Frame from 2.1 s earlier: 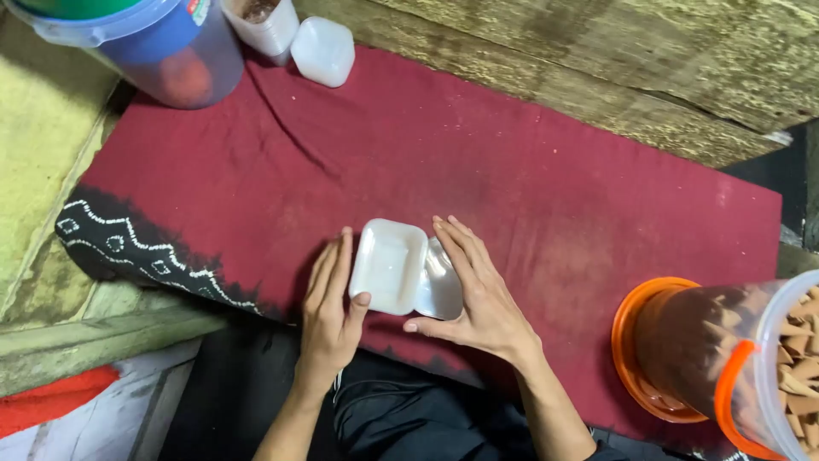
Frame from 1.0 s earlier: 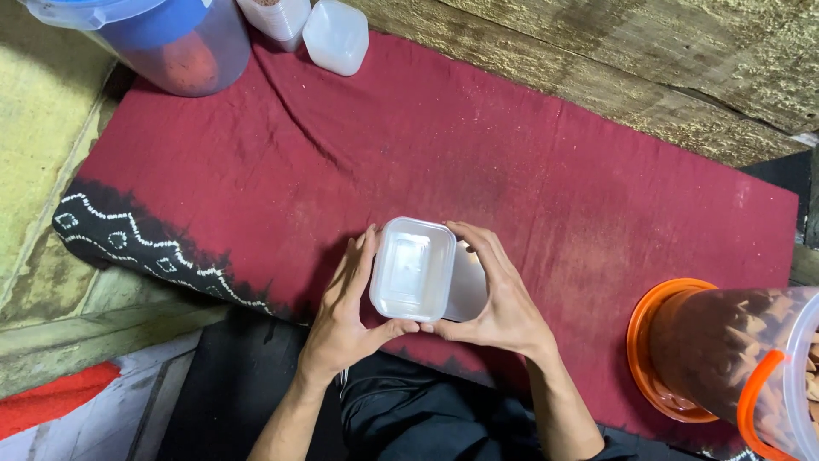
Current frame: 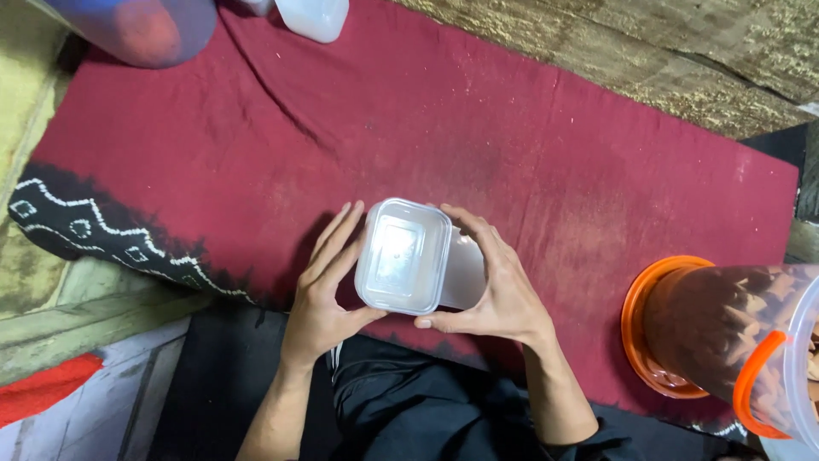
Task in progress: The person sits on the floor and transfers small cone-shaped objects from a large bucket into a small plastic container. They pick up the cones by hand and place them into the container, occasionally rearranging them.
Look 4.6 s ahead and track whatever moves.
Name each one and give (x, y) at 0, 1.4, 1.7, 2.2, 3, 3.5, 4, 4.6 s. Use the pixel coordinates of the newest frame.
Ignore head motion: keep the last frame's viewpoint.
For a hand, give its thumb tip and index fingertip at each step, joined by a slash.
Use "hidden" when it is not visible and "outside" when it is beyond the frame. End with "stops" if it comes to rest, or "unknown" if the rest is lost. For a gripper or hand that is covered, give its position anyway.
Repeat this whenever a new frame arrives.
small clear plastic container: (404, 256) (601, 343) (598, 346) (611, 359) (613, 357) (597, 363) (590, 345) (577, 335)
left hand: (399, 304)/(372, 224) (603, 375)/(583, 314) (571, 363)/(585, 294) (576, 369)/(597, 313) (608, 423)/(586, 318) (549, 390)/(604, 307) (550, 356)/(592, 301) (536, 355)/(562, 295)
right hand: (418, 330)/(444, 207) (602, 394)/(634, 316) (607, 378)/(636, 325) (622, 392)/(659, 341) (570, 393)/(636, 349) (602, 412)/(675, 340) (587, 378)/(625, 325) (579, 368)/(617, 311)

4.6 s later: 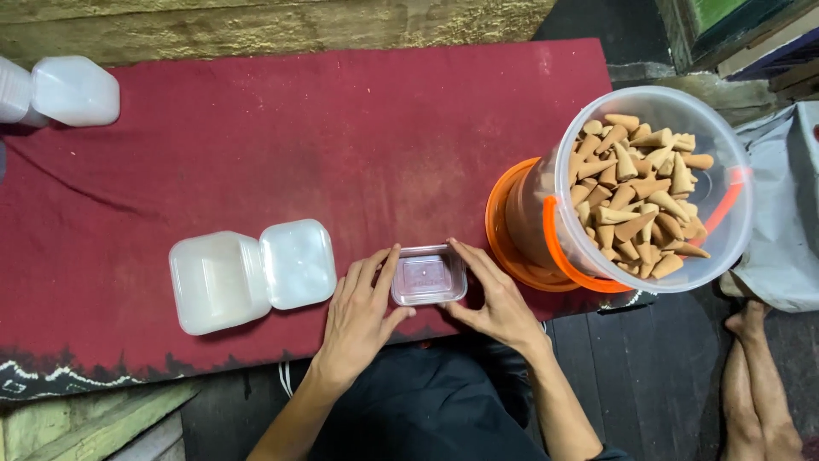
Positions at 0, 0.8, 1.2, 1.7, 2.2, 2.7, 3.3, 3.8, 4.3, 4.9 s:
left hand: (410, 309)/(399, 246) (554, 264)/(549, 221) (662, 230)/(670, 195) (591, 194)/(602, 192) (618, 225)/(637, 231) (651, 209)/(641, 189) (602, 186)/(595, 176) (597, 134)/(635, 128) (594, 144)/(593, 152) (575, 167)/(566, 187)
right hand: (444, 303)/(447, 239) (721, 250)/(740, 234) (687, 233)/(685, 214) (733, 216)/(732, 202) (766, 209)/(768, 192) (758, 214)/(760, 203) (751, 202)/(746, 179) (705, 208)/(703, 191) (739, 227)/(719, 210) (640, 208)/(636, 194)

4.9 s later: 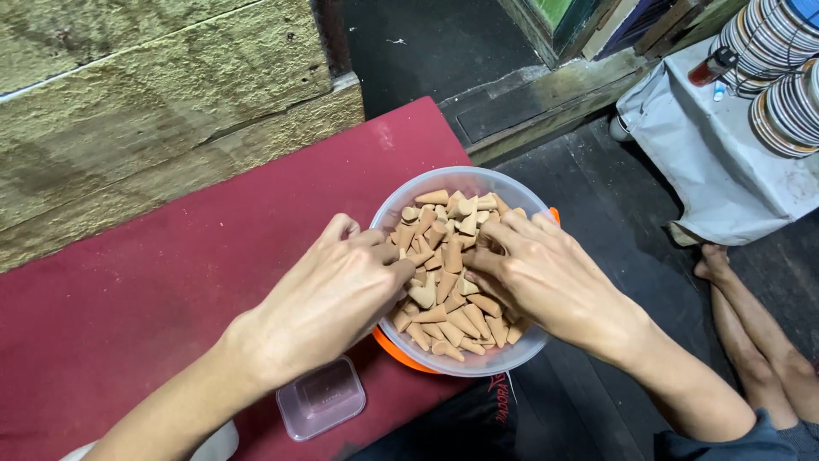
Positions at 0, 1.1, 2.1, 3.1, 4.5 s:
pale tan cone: hidden (405, 287) (313, 412) hidden hidden
left hand: (381, 274)/(375, 300) (389, 290)/(362, 301) (289, 421)/(301, 404) (294, 392)/(298, 389) (271, 432)/(263, 417)
right hand: (476, 276)/(474, 258) (516, 245)/(503, 218) (423, 403)/(425, 388) (337, 383)/(328, 388) outside/(339, 442)

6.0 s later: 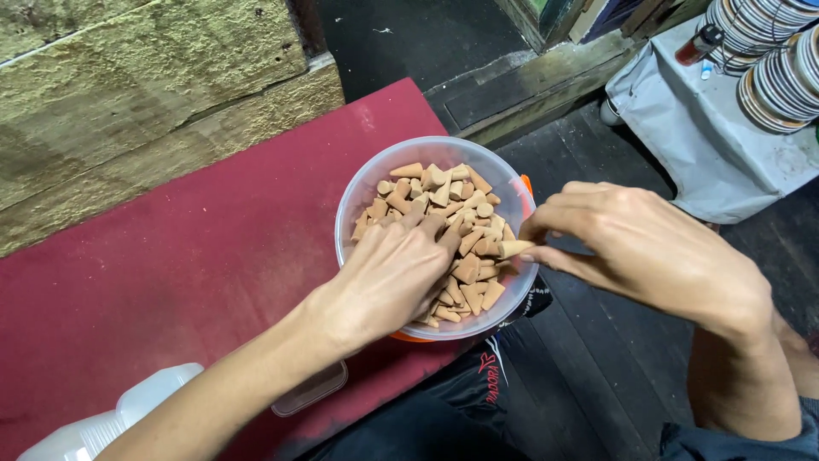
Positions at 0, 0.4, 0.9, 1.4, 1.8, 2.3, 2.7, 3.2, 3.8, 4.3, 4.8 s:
pale tan cone: hidden hidden (297, 354) (315, 345) (322, 342) hidden hidden hidden (308, 350) stops
pale tan cone: (514, 248) (496, 255) (373, 366) (320, 374) hidden hidden hidden hidden (320, 345) stops
left hand: (420, 260)/(443, 230) (424, 275)/(433, 273) (289, 353)/(298, 339) (300, 365)/(301, 366) (306, 355)/(307, 352) (300, 353)/(302, 352) (303, 354)/(297, 350) (306, 353)/(300, 350) (254, 384)/(248, 373) (296, 424)/(288, 401) (357, 353)/(351, 332)
right hand: (522, 263)/(528, 248) (526, 269)/(503, 241) (437, 361)/(389, 345) (346, 365)/(357, 374) (351, 339)/(347, 344) (345, 341)/(339, 341) (339, 346)/(331, 345) (339, 341)/(328, 341) (340, 349)/(328, 345) (375, 427)/(366, 403) (492, 246)/(490, 227)

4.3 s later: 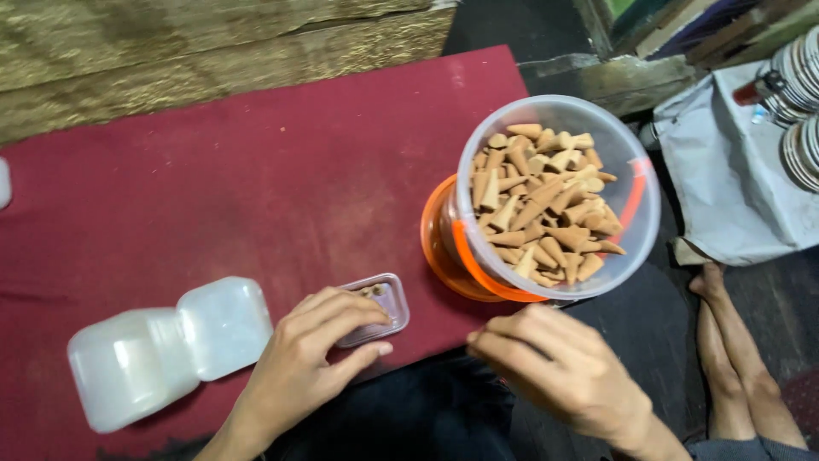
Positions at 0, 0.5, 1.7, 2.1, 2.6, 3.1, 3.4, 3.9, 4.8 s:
pale tan cone: hidden hidden hidden (523, 200) (463, 249) hidden hidden hidden (346, 313)
pale tan cone: hidden hidden (575, 154) (563, 194) (530, 234) (410, 323) (361, 321) hidden hidden
left hand: (392, 346)/(385, 323) (492, 283)/(484, 264) (492, 209)/(498, 203) (515, 196)/(516, 186) (446, 251)/(444, 243) (359, 320)/(357, 314) (344, 320)/(346, 320) (339, 317)/(346, 313) (332, 323)/(330, 304)
right hand: (483, 361)/(478, 336) (621, 213)/(624, 194) (584, 163)/(581, 140) (583, 208)/(586, 192) (559, 239)/(551, 219) (441, 333)/(426, 317) (379, 315)/(380, 319) (376, 309)/(375, 310) (369, 309)/(363, 308)

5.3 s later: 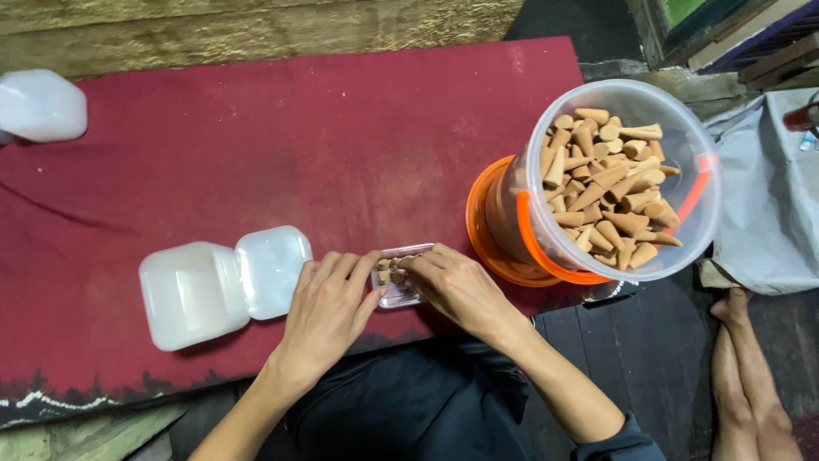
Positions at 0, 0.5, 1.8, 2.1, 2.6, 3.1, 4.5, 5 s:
pale tan cone: (397, 275) hidden (455, 261) (455, 261) (455, 261) hidden hidden hidden
pale tan cone: hidden hidden hidden hidden (618, 174) (546, 247) hidden hidden
pale tan cone: hidden hidden (591, 229) (613, 208) (665, 198) (635, 235) (421, 278) hidden
left hand: (382, 289)/(379, 260) (414, 269)/(407, 235) (572, 190)/(581, 167) (532, 147)/(523, 162) (606, 174)/(606, 169) (533, 248)/(522, 240) (398, 288)/(405, 273) (409, 283)/(408, 271)
right hand: (414, 281)/(405, 274) (604, 279)/(604, 249) (615, 230)/(612, 222) (637, 212)/(645, 209) (686, 206)/(689, 185) (664, 259)/(670, 240) (432, 288)/(426, 273) (427, 283)/(427, 271)

